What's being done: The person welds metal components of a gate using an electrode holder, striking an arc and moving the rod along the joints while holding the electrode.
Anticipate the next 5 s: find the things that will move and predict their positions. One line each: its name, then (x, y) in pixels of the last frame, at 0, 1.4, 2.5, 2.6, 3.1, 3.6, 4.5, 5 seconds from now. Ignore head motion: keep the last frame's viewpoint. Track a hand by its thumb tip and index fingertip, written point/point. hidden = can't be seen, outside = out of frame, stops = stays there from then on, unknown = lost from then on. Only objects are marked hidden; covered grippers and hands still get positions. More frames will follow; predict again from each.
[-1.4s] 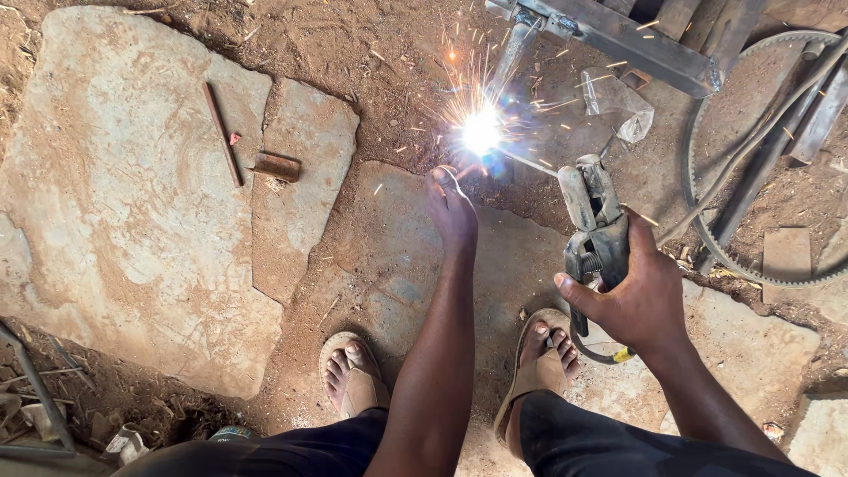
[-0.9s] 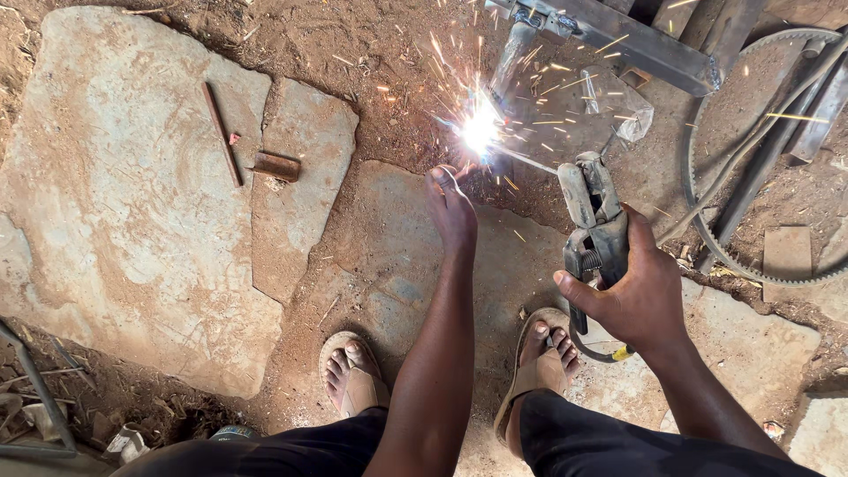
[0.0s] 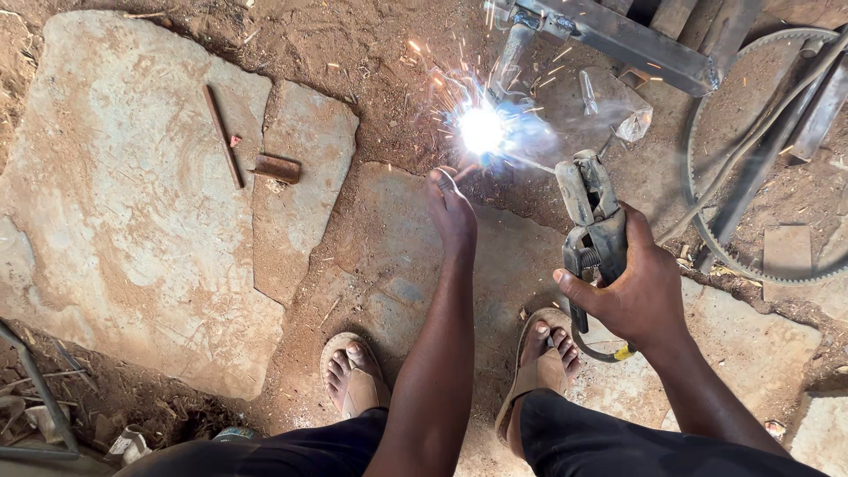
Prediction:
right hand: (559, 276)/(610, 208) (557, 274)/(608, 206) (561, 265)/(607, 205) (563, 265)/(607, 206) (565, 262)/(607, 207) stops

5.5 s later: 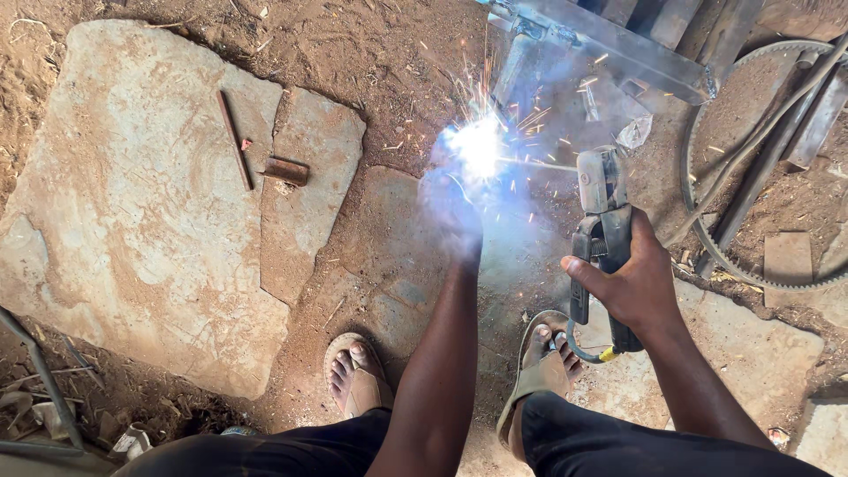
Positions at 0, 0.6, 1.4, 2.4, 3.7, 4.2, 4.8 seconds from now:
electrode holder with welding rod: (606, 233) (492, 278) (448, 301) (448, 303) (447, 302) (451, 301) (455, 300)
left hand: (449, 181)/(452, 176) (405, 297)/(443, 283) (462, 327)/(491, 306) (458, 324)/(492, 306) (454, 324)/(488, 302) (457, 322)/(489, 300) (462, 319)/(493, 300)
right hand: (569, 264)/(605, 218) (509, 317)/(510, 253) (453, 345)/(448, 295) stops

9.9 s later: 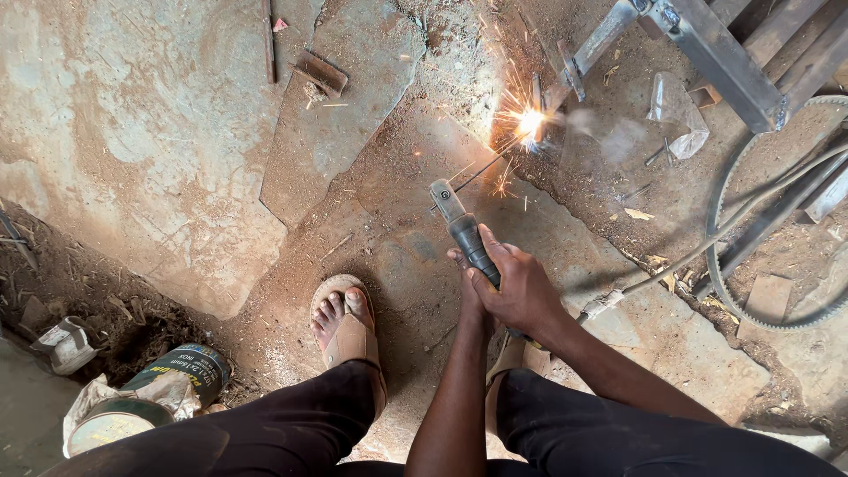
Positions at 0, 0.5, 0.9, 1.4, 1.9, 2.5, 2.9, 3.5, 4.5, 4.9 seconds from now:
electrode holder with welding rod: (465, 231) (466, 231) (467, 232) (468, 231) (468, 231) (470, 229) (471, 230) (545, 185) (783, 160) outside
short rusty metal rod: (269, 40) (269, 40) (269, 40) (269, 40) (269, 40) (269, 40) (269, 40) (269, 40) outside (270, 67)
small rusty angle iron piece: (321, 73) (321, 73) (321, 73) (321, 73) (321, 73) (321, 73) (321, 73) (321, 73) (322, 70) (400, 96)
left hand: (455, 253)/(489, 252) (455, 253)/(493, 256) (456, 253)/(491, 256) (462, 252)/(492, 256) (460, 250)/(491, 249) (458, 251)/(495, 252) (460, 252)/(496, 256) (350, 157)/(360, 159) (268, 54)/(261, 50) (294, 122)/(298, 134)
right hand: (473, 275)/(485, 222) (474, 275)/(486, 222) (473, 274)/(487, 221) (474, 274)/(488, 221) (476, 274)/(489, 221) (479, 273)/(492, 221) (477, 274)/(492, 223) (554, 242)/(571, 182) (748, 205)/(774, 179) outside

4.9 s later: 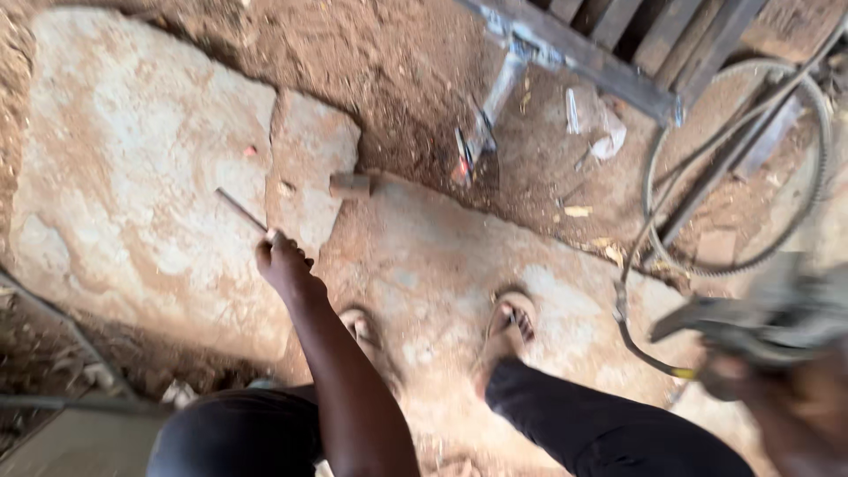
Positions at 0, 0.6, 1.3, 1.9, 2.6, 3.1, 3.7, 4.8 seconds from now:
electrode holder with welding rod: (755, 331) (592, 443) (565, 446) (579, 387) (556, 374) (583, 361) (680, 279) (629, 301)
short rusty metal rod: (245, 215) (324, 208) (358, 256) (363, 288) (356, 296) stops
small rusty angle iron piece: (350, 186) (362, 206) (391, 260) (407, 280) (462, 259) (457, 232) (461, 216) (459, 215)
left hand: (276, 233)/(282, 240) (337, 232)/(325, 234) (374, 268)/(381, 274) (370, 314)/(364, 310) (447, 264)/(448, 267) (454, 240)/(449, 241) (460, 225)/(452, 226) (450, 236)/(446, 240)
right hand: (722, 359)/(729, 323) (596, 457)/(608, 430) (570, 462)/(582, 432) (559, 405)/(588, 387) (541, 391)/(565, 372) (566, 384)/(587, 369) (691, 289)/(692, 269) (622, 267)/(613, 247)

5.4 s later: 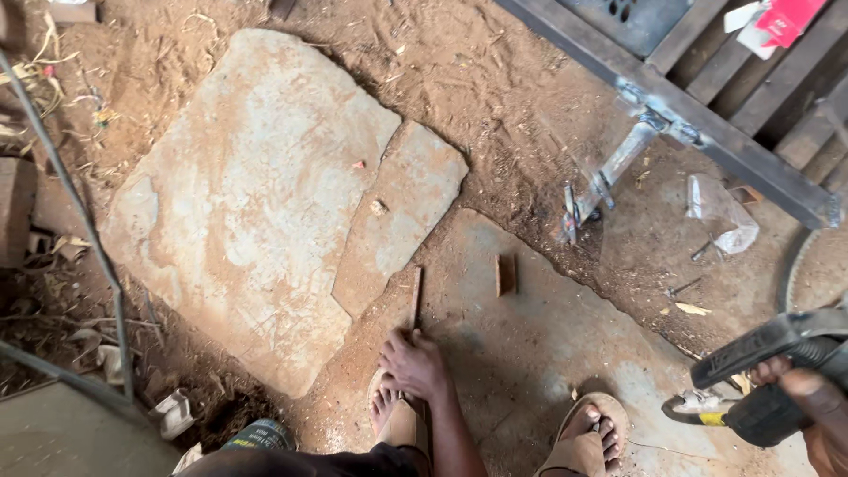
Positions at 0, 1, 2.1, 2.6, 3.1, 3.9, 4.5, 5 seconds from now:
electrode holder with welding rod: (782, 371) (782, 303) hidden hidden outside outside outside outside
short rusty metal rod: (416, 302) (482, 246) (432, 457) (478, 444) (508, 476) (583, 330) (619, 261) (620, 257)
small rusty angle iron piece: (506, 274) (496, 259) outside outside outside (533, 214) stops
left hand: (414, 334)/(402, 336) (513, 272)/(494, 280) (485, 446)/outside outside outside (507, 308)/(493, 315) (631, 285)/(646, 298) (640, 285)/(659, 299)
right hand: (751, 375)/(755, 344) (714, 326)/(750, 298) unknown

